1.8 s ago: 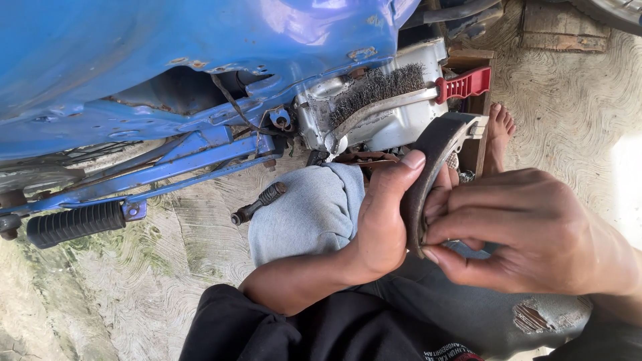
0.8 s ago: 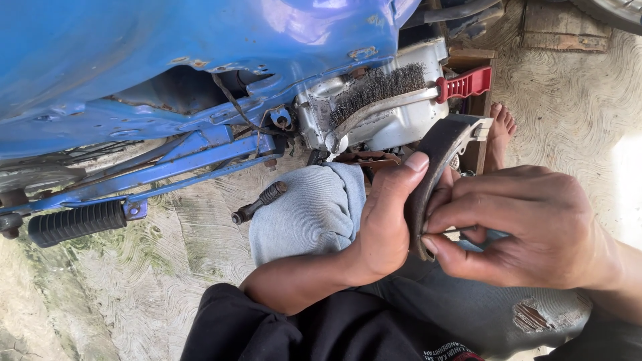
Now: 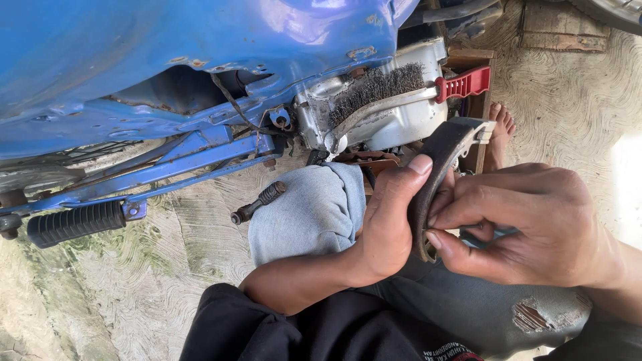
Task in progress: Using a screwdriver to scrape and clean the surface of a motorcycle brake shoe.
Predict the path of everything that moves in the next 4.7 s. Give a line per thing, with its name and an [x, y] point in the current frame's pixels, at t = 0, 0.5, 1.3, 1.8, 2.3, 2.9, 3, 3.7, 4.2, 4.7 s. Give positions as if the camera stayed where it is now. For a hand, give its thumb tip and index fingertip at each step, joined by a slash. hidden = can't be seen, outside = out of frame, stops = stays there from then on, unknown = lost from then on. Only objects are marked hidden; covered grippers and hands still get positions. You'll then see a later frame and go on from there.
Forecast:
small thin screwdriver: [461, 230] [465, 229] [468, 216] [465, 237] [464, 229] [470, 225] [467, 217] [472, 204] [470, 218] [472, 219]
left hand: [418, 165]/[449, 200] [420, 169]/[447, 203] [416, 172]/[441, 192] [421, 169]/[446, 210] [421, 170]/[448, 204] [425, 173]/[439, 210] [421, 171]/[441, 203] [421, 170]/[437, 211] stops
right hand: [436, 235]/[451, 227] [437, 235]/[455, 226] [438, 227]/[459, 218] [437, 236]/[452, 231] [436, 230]/[457, 224] [440, 223]/[464, 218] [442, 218]/[463, 211] [446, 206]/[468, 198] [446, 213]/[469, 207] [447, 212]/[471, 207]

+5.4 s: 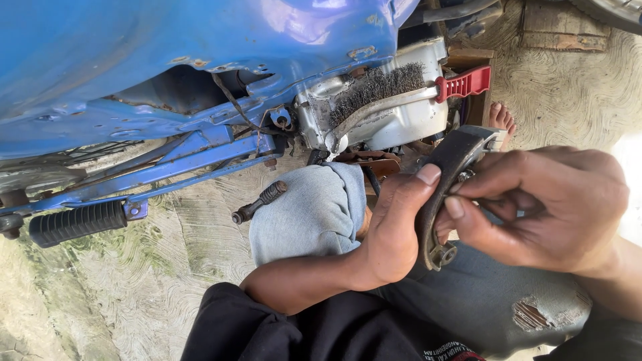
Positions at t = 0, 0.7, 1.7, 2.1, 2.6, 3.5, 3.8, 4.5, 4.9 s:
small thin screwdriver: [478, 203] [474, 218] [477, 204] [479, 200] [476, 212] [483, 197] [481, 201] [481, 202] [480, 207]

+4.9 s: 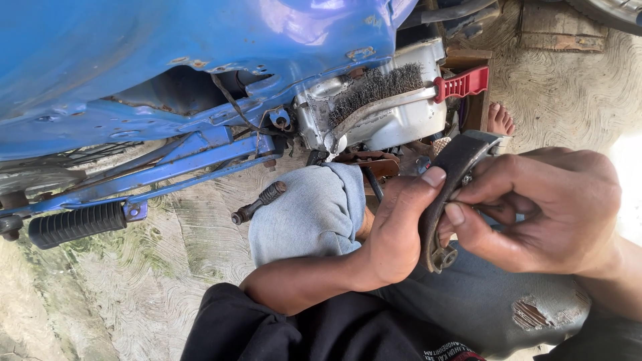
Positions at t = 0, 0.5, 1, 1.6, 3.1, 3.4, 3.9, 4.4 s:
small thin screwdriver: [480, 207] [479, 207] [477, 209] [476, 225] [478, 218] stops
left hand: [431, 177]/[439, 225] [430, 177]/[439, 224] [429, 176]/[438, 226] [429, 175]/[441, 221] [428, 176]/[446, 213] stops
right hand: [451, 210]/[479, 208] [449, 213]/[475, 208] [448, 213]/[474, 211] [447, 222]/[469, 220] [447, 223]/[468, 220] [446, 219]/[468, 215] stops

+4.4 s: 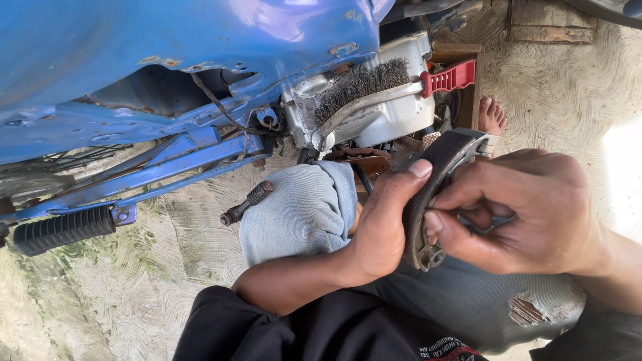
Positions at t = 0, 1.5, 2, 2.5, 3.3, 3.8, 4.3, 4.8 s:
small thin screwdriver: [462, 215] [467, 196] [462, 211] [462, 210] [460, 214] [460, 214] [459, 215] [462, 209]
left hand: [414, 169]/[432, 207] [411, 168]/[431, 192] [411, 167]/[433, 191] [411, 168]/[432, 196] [407, 167]/[432, 192] [407, 167]/[432, 188] [411, 166]/[435, 197] [409, 165]/[431, 196]
right hand: [433, 215]/[452, 209] [439, 199]/[456, 195] [435, 211]/[452, 208] [435, 210]/[452, 208] [433, 213]/[451, 211] [433, 215]/[450, 212] [434, 215]/[450, 213] [433, 212]/[451, 207]

